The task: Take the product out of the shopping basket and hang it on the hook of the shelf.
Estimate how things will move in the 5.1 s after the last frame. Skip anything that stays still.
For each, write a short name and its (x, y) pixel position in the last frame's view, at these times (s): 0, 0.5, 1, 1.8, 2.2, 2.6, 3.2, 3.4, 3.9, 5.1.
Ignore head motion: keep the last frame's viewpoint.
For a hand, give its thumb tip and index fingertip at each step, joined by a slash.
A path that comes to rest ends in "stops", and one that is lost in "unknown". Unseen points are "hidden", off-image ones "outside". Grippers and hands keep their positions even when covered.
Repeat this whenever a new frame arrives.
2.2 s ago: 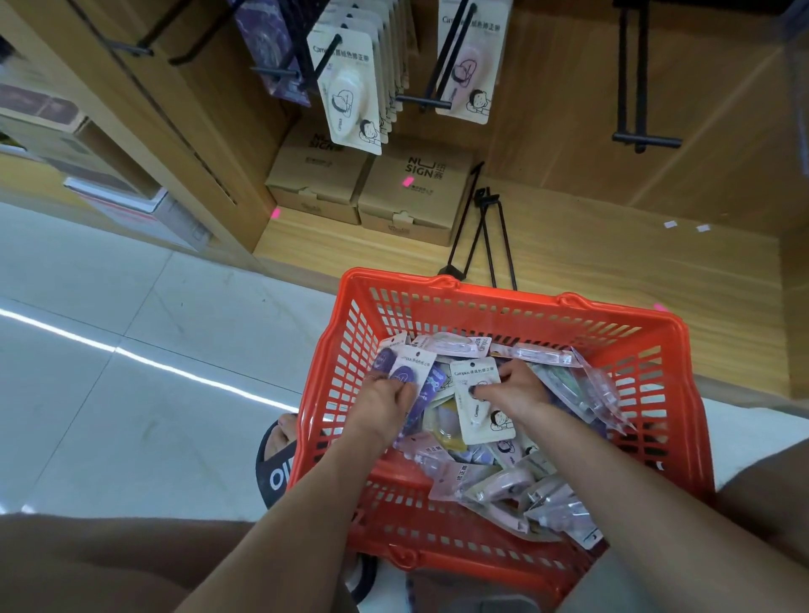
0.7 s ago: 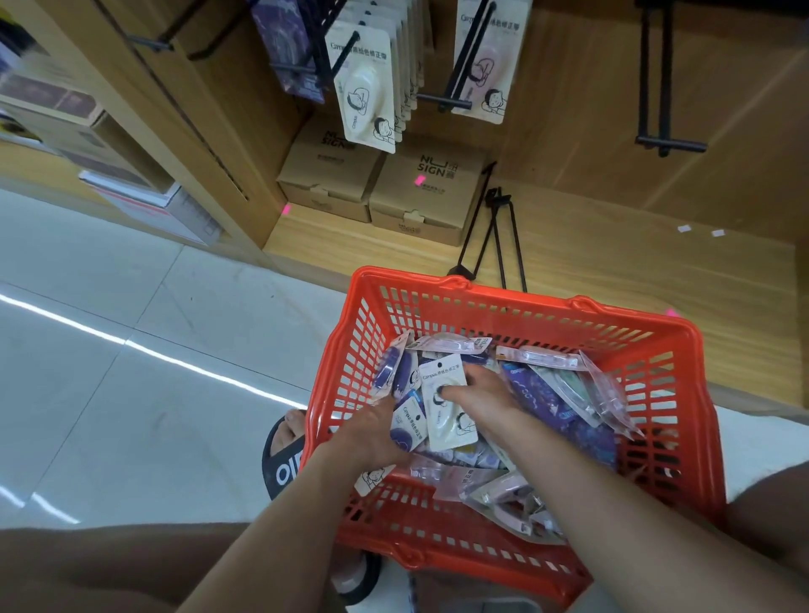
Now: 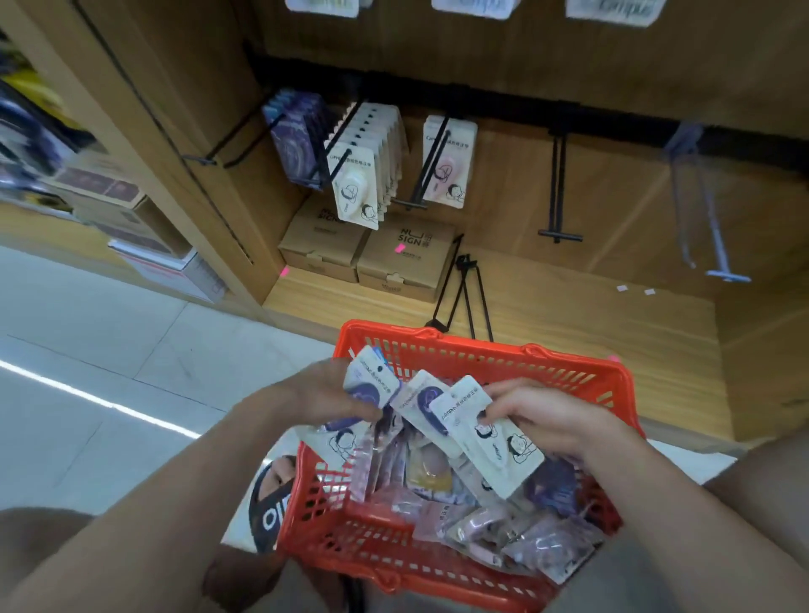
white correction tape pack with cartoon card: (487, 435) (471, 381) (447, 380) (490, 359) (506, 356) (550, 333) (549, 321) (549, 314) (549, 307) (567, 252)
purple correction tape on white card: (353, 406) (352, 327) (356, 314) (420, 298) (453, 299) (454, 296) (465, 295) (469, 296) (474, 287) (461, 265)
purple correction tape on white card: (430, 409) (420, 318) (415, 302) (463, 316) (489, 320) (542, 294) (551, 286) (548, 281) (550, 276) (569, 156)
shiny purple-blue correction tape pack: (373, 359) hidden hidden hidden hidden (476, 259) (485, 256) (489, 258) (492, 252) (477, 235)
left hand: (382, 416)/(378, 390) (380, 303)/(379, 307) (391, 291)/(392, 294) (460, 296)/(447, 283) (482, 301)/(475, 283) (476, 292)/(461, 275) (481, 294)/(465, 276) (484, 296)/(469, 276) (488, 287)/(471, 267) (475, 265)/(462, 251)
right hand: (484, 427)/(460, 410) (475, 377)/(454, 340) (452, 377)/(439, 341) (497, 352)/(482, 318) (515, 357)/(501, 322) (551, 338)/(552, 299) (549, 324)/(551, 289) (547, 317)/(549, 283) (550, 313)/(554, 278) (564, 251)/(568, 229)

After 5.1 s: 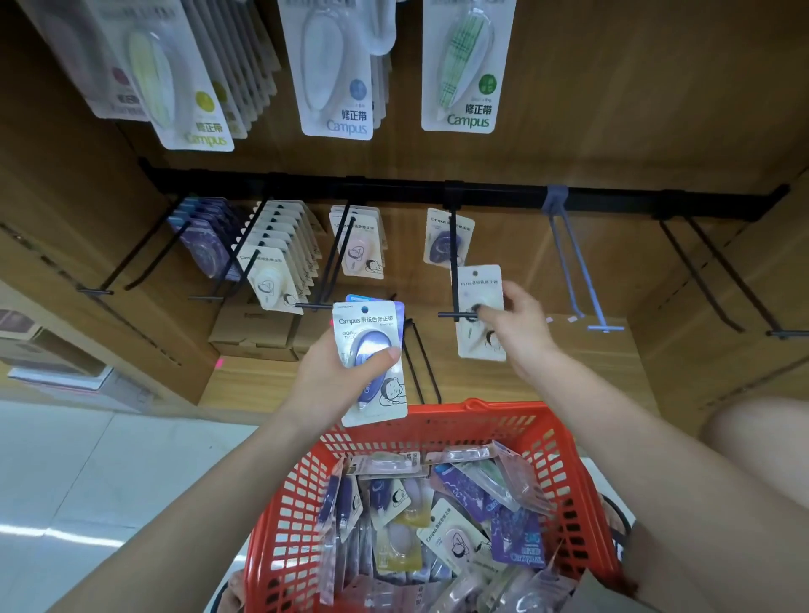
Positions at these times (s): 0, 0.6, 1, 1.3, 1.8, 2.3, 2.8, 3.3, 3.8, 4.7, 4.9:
white correction tape pack with cartoon card: (480, 312) (408, 436) (408, 451) (424, 450) (466, 413) (467, 395) (461, 300) (460, 345) (388, 386) (351, 391) (335, 389)
purple correction tape on white card: (370, 361) (361, 383) (382, 378) (390, 387) (447, 360) (449, 346) (451, 263) (449, 246) stops
shiny purple-blue correction tape pack: (389, 319) (384, 345) (361, 351) (363, 358) (365, 366) (369, 368) (369, 360) (353, 359) (351, 372) (382, 408) (362, 412)
left hand: (392, 348)/(378, 335) (377, 359)/(392, 368) (368, 355)/(370, 357) (380, 357)/(372, 348) (364, 341)/(363, 347) (369, 341)/(364, 347) (372, 335)/(367, 341) (357, 337)/(351, 342) (406, 383)/(369, 365) (366, 391)/(366, 368) (358, 388)/(349, 362)
right hand: (477, 312)/(476, 292) (414, 425)/(398, 392) (413, 440)/(397, 410) (425, 438)/(404, 409) (468, 413)/(461, 385) (468, 391)/(460, 364) (461, 304)/(459, 281) (463, 341)/(460, 324) (403, 372)/(396, 367) (385, 395)/(383, 374) (359, 395)/(359, 374)

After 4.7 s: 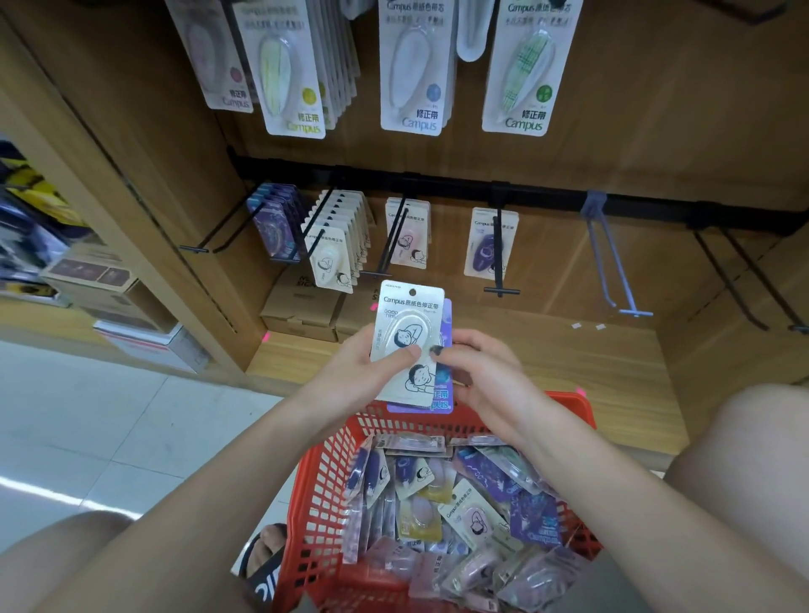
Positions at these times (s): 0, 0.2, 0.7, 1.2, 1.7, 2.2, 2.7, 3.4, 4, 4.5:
white correction tape pack with cartoon card: (407, 344) (393, 340) (346, 358) (311, 331) (301, 302) (308, 296) (315, 283) (326, 269) (324, 263) (324, 263)
shiny purple-blue correction tape pack: (431, 361) (415, 363) (303, 344) (219, 315) (219, 297) (230, 281) (228, 286) (261, 255) (273, 234) (273, 234)
left hand: (419, 346)/(419, 329) (413, 342)/(403, 324) (330, 364)/(309, 335) (218, 330)/(211, 315) (216, 303)/(211, 287) (224, 280)/(215, 269) (221, 281)/(219, 285) (252, 253)/(243, 258) (258, 253)/(238, 258) (376, 479)/(366, 446)
right hand: (431, 356)/(429, 340) (410, 351)/(408, 338) (346, 344)/(335, 329) (312, 328)/(314, 305) (306, 305)/(307, 283) (308, 296)/(313, 283) (317, 286)/(318, 274) (327, 275)/(329, 262) (354, 305)/(368, 298) (481, 479)/(484, 472)

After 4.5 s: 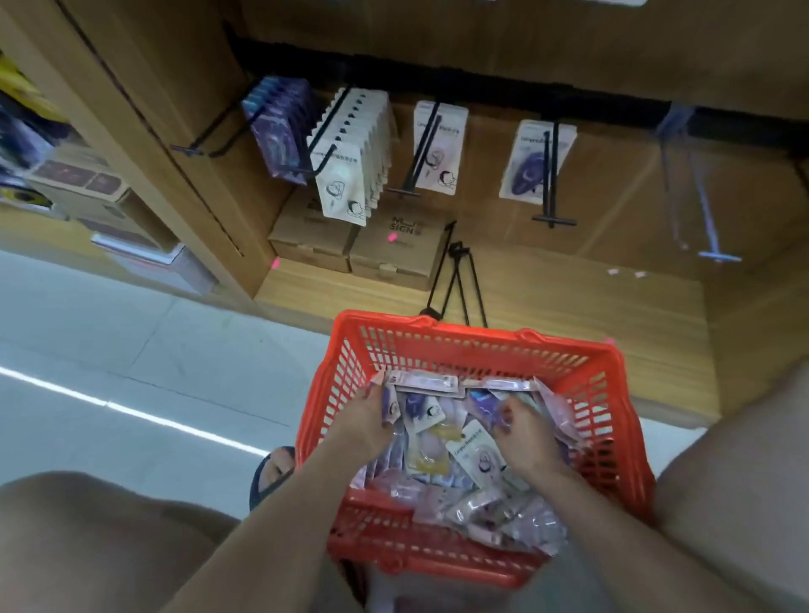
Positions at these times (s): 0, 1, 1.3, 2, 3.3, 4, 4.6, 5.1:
yellow correction tape pack: (498, 384) (498, 384) (498, 384) (487, 397) (456, 398) (459, 402) (474, 421) (468, 389)
purple correction tape on white card: (383, 399) (380, 394) (386, 399) (397, 405) (401, 410) (412, 413) (382, 415) (384, 346)
left hand: (387, 416)/(378, 383) (399, 411)/(382, 399) (384, 402)/(380, 396) (402, 408)/(372, 397) (412, 421)/(381, 404) (416, 424)/(397, 404) (382, 407)/(363, 395) (389, 348)/(385, 331)
right hand: (495, 424)/(499, 418) (480, 432)/(491, 419) (482, 422)/(486, 405) (492, 404)/(504, 386) (444, 389)/(448, 377) (455, 392)/(456, 399) (468, 413)/(473, 416) (476, 383)/(455, 366)

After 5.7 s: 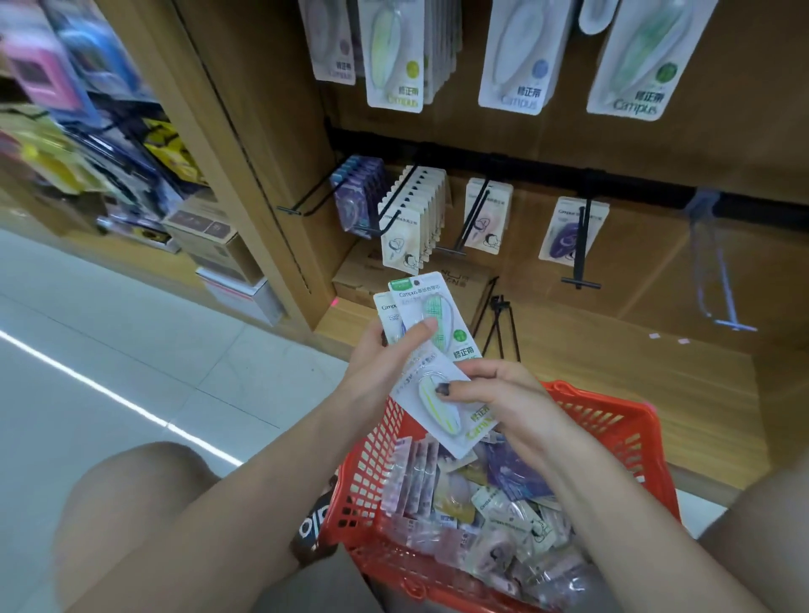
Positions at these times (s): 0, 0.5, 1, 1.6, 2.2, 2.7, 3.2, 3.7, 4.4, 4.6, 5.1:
yellow correction tape pack: (441, 401) (472, 378) (405, 337) (351, 317) (457, 338) (464, 339) (471, 330) (488, 323) (488, 307) (492, 315) (496, 325)
green correction tape pack: (434, 322) (391, 325) (370, 333) (427, 319) (480, 307) (490, 326) (502, 337) (522, 327) (514, 316) (517, 327) (525, 327)
purple correction tape on white card: hidden hidden hidden hidden (504, 355) (564, 366) (576, 324) (574, 284) (581, 233) stops
purple correction tape on white card: (389, 319) (365, 345) hidden hidden hidden hidden hidden hidden (554, 278) (562, 296) (565, 315)
left hand: (436, 321)/(427, 317) (387, 300)/(398, 290) (415, 307)/(419, 306) (350, 279)/(354, 280) (461, 303)/(465, 305) (469, 308)/(476, 314) (483, 299)/(484, 298) (514, 301)/(488, 293) (504, 282)/(504, 280) (509, 289)/(517, 290) (514, 304)/(518, 302)
right hand: (437, 399)/(431, 378) (471, 368)/(463, 358) (409, 316)/(414, 326) (382, 328)/(369, 325) (482, 343)/(466, 333) (556, 365)/(550, 350) (572, 332)/(569, 319) (572, 295)/(565, 298) (542, 314)/(520, 314) (523, 338)/(512, 320) (537, 342)/(537, 330)

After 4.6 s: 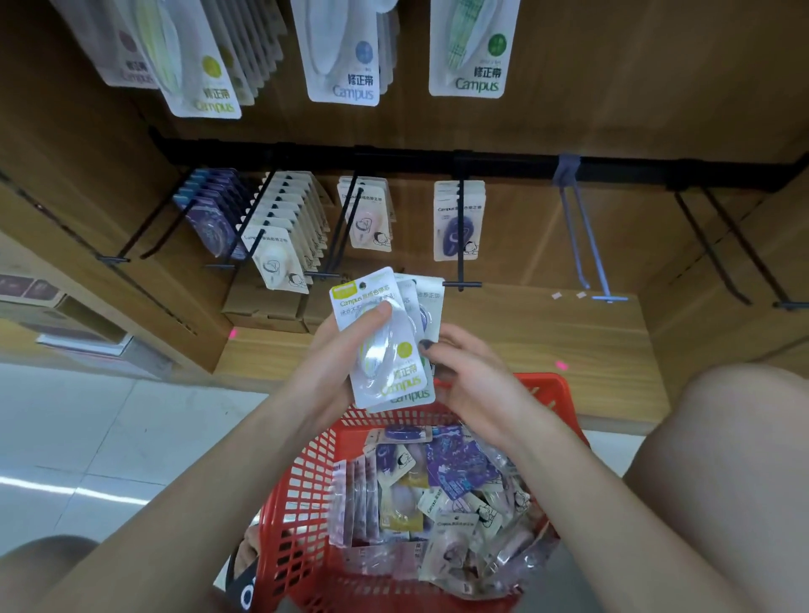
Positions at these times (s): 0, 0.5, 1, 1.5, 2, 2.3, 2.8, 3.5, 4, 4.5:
yellow correction tape pack: (379, 337) (386, 346) (372, 334) (373, 330) (378, 321) (373, 317) (363, 350) (337, 293) (150, 134) (79, 56)
green correction tape pack: (408, 344) (417, 341) (405, 331) (403, 328) (405, 310) (405, 307) (409, 341) (408, 290) (442, 146) (474, 61)
purple correction tape on white card: (429, 322) (440, 340) (456, 322) (451, 324) (453, 258) (451, 233) (446, 238) stops
left hand: (389, 306)/(402, 302) (399, 322)/(407, 314) (385, 308)/(385, 296) (391, 306)/(389, 292) (388, 297)/(389, 285) (382, 290)/(382, 279) (380, 326)/(380, 309) (347, 262)/(327, 232) (139, 110)/(118, 82) (51, 18)/outside
right hand: (420, 351)/(406, 332) (435, 351)/(434, 337) (462, 337)/(460, 324) (465, 340)/(463, 330) (462, 275)/(464, 278) (451, 251)/(460, 269) (412, 339)/(396, 332) (378, 298)/(377, 269) (437, 159)/(440, 116) (473, 63)/(479, 24)

